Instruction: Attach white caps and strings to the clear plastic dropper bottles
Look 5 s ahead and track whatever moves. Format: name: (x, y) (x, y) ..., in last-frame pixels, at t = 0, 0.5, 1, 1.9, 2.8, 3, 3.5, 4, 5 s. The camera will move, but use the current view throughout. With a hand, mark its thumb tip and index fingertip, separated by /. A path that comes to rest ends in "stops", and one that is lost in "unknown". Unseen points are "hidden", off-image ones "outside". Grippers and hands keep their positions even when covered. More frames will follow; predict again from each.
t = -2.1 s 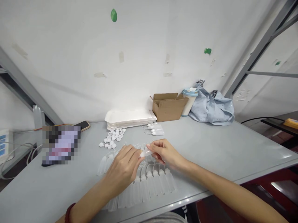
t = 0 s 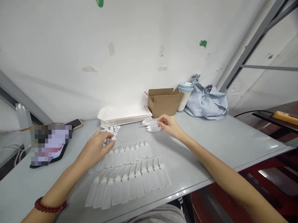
clear dropper bottle: (148, 149) (149, 146) (144, 142) (142, 147) (142, 149) (142, 148) (142, 150) (141, 152) (157, 133)
small white cap: (114, 138) (128, 148) (130, 146) (133, 148) (133, 150) (133, 149) (133, 151) (133, 153) (152, 134)
left hand: (115, 140)/(114, 139) (129, 149)/(128, 149) (132, 148)/(132, 146) (134, 149)/(135, 150) (134, 152)/(137, 155) (134, 151)/(136, 153) (134, 153)/(135, 158) (135, 152)/(134, 164) (110, 137)/(112, 137)
right hand: (158, 124)/(158, 125) (149, 149)/(161, 149) (144, 146)/(150, 143) (143, 153)/(145, 148) (143, 154)/(146, 150) (142, 155)/(146, 149) (141, 153)/(148, 149) (143, 157)/(142, 152) (155, 132)/(154, 132)

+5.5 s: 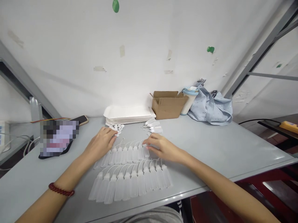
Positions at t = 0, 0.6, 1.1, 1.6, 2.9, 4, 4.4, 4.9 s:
clear dropper bottle: (146, 151) (147, 147) (149, 144) (146, 147) (145, 150) (144, 148) (144, 149) (142, 145)
small white cap: hidden (117, 136) (117, 139) (137, 146) (139, 149) (137, 147) stops
left hand: (116, 136)/(118, 134) (117, 137)/(118, 136) (119, 138)/(118, 141) (140, 147)/(138, 147) (140, 151)/(140, 152) (138, 147)/(138, 155) (138, 150)/(140, 150) (137, 143)/(136, 159)
right hand: (148, 147)/(143, 145) (148, 149)/(150, 148) (151, 145)/(156, 148) (146, 144)/(148, 153) (144, 144)/(151, 154) (143, 148)/(142, 151) (146, 144)/(149, 153) (145, 148)/(141, 144)

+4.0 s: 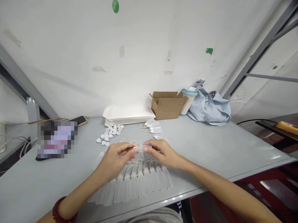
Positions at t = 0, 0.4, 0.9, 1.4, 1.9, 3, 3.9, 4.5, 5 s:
clear dropper bottle: (144, 149) (144, 149) (143, 146) (143, 148) (143, 149) (144, 152) (158, 131) (159, 136) (159, 136)
small white cap: (137, 148) (138, 149) (136, 147) (137, 149) (137, 151) (140, 154) (152, 131) (153, 136) (153, 136)
left hand: (139, 148)/(138, 155) (138, 150)/(140, 150) (137, 144)/(136, 160) (137, 151)/(138, 157) (140, 150)/(135, 164) (139, 156)/(140, 158) (129, 141)/(129, 149) (118, 131)/(120, 131) (114, 129)/(113, 128)
right hand: (144, 148)/(142, 152) (146, 145)/(150, 154) (146, 148)/(141, 145) (146, 145)/(144, 151) (145, 146)/(144, 152) (146, 146)/(150, 154) (160, 131)/(158, 130) (111, 182)/(101, 177) (96, 193)/(84, 184)

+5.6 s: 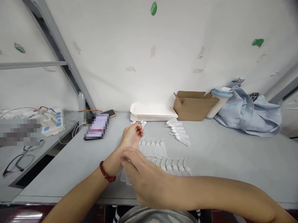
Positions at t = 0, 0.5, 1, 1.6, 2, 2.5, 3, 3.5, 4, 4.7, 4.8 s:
clear dropper bottle: (163, 149) (163, 149) (163, 149) (163, 149) (163, 149) (163, 149) (164, 149) (168, 140) (166, 142) (165, 144) (164, 144)
small white cap: hidden hidden hidden hidden hidden (133, 136) (133, 132) (154, 139) (160, 140) (159, 141) (158, 142)
left hand: (141, 123)/(141, 123) (142, 123)/(142, 123) (142, 126)/(141, 124) (141, 126)/(141, 125) (136, 123)/(135, 122) (133, 136)/(133, 137) (133, 133)/(130, 135) (157, 139)/(155, 140) (160, 142)/(160, 140) (161, 141)/(158, 146) (160, 142)/(158, 144)
right hand: (130, 185)/(119, 176) (126, 192)/(125, 191) (121, 181)/(125, 181) (123, 175)/(126, 175) (157, 137)/(162, 144) (167, 146)/(171, 150) (165, 149)/(171, 153) (167, 142)/(172, 144) (166, 145)/(168, 142) (169, 147)/(166, 144) (168, 148)/(166, 145)

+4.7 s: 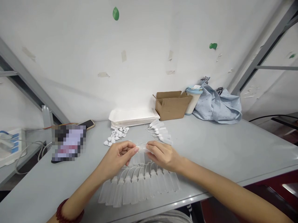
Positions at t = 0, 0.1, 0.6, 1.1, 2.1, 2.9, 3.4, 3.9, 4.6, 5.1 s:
clear dropper bottle: (145, 149) (145, 150) (146, 149) (146, 147) (145, 149) (146, 150) (164, 125) (164, 126) stops
clear dropper bottle: (142, 159) (142, 159) (142, 159) (142, 159) (142, 159) (142, 159) (142, 159) (142, 159) (142, 158) (148, 146)
small white cap: (138, 148) (137, 149) (139, 147) (138, 145) (139, 149) (140, 149) (159, 125) (159, 127) (159, 129) (159, 129)
small white cap: hidden hidden hidden hidden hidden hidden hidden (110, 144) (113, 142) (127, 142)
left hand: (140, 148)/(138, 154) (139, 149)/(138, 151) (139, 147)/(141, 149) (134, 142)/(132, 148) (141, 149)/(138, 161) (140, 151)/(141, 159) (118, 133)/(117, 135) (107, 140)/(110, 138) (111, 144)/(110, 148) (129, 139)/(128, 140)
right hand: (150, 153)/(146, 150) (148, 153)/(146, 150) (146, 154)/(148, 150) (148, 149)/(149, 149) (148, 151)/(148, 153) (146, 153)/(148, 156) (162, 125)/(162, 128) (155, 136)/(152, 135) (146, 157)/(140, 158) (146, 149)/(145, 147)

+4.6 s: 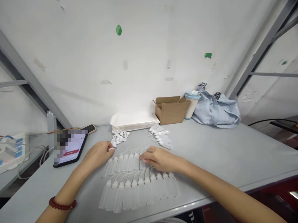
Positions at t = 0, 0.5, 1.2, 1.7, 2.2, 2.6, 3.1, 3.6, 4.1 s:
clear dropper bottle: (142, 162) (147, 150) (144, 157) (147, 160) (148, 160) (148, 159) (147, 156) (144, 151) (143, 153)
small white cap: (114, 146) (127, 146) (137, 156) (140, 152) (140, 155) (140, 155) (139, 155) (137, 152) (137, 153)
left hand: (112, 149)/(111, 152) (130, 143)/(129, 144) (139, 147)/(140, 151) (139, 151)/(141, 154) (141, 157)/(142, 156) (141, 154)/(141, 160) (140, 155)/(142, 157) (140, 154)/(141, 152) (141, 151)/(139, 160)
right hand: (145, 161)/(140, 162) (146, 153)/(144, 152) (144, 162)/(151, 160) (146, 158)/(153, 155) (148, 158)/(154, 155) (147, 156)/(153, 153) (146, 154)/(146, 152) (146, 147)/(147, 154) (145, 156)/(140, 151)

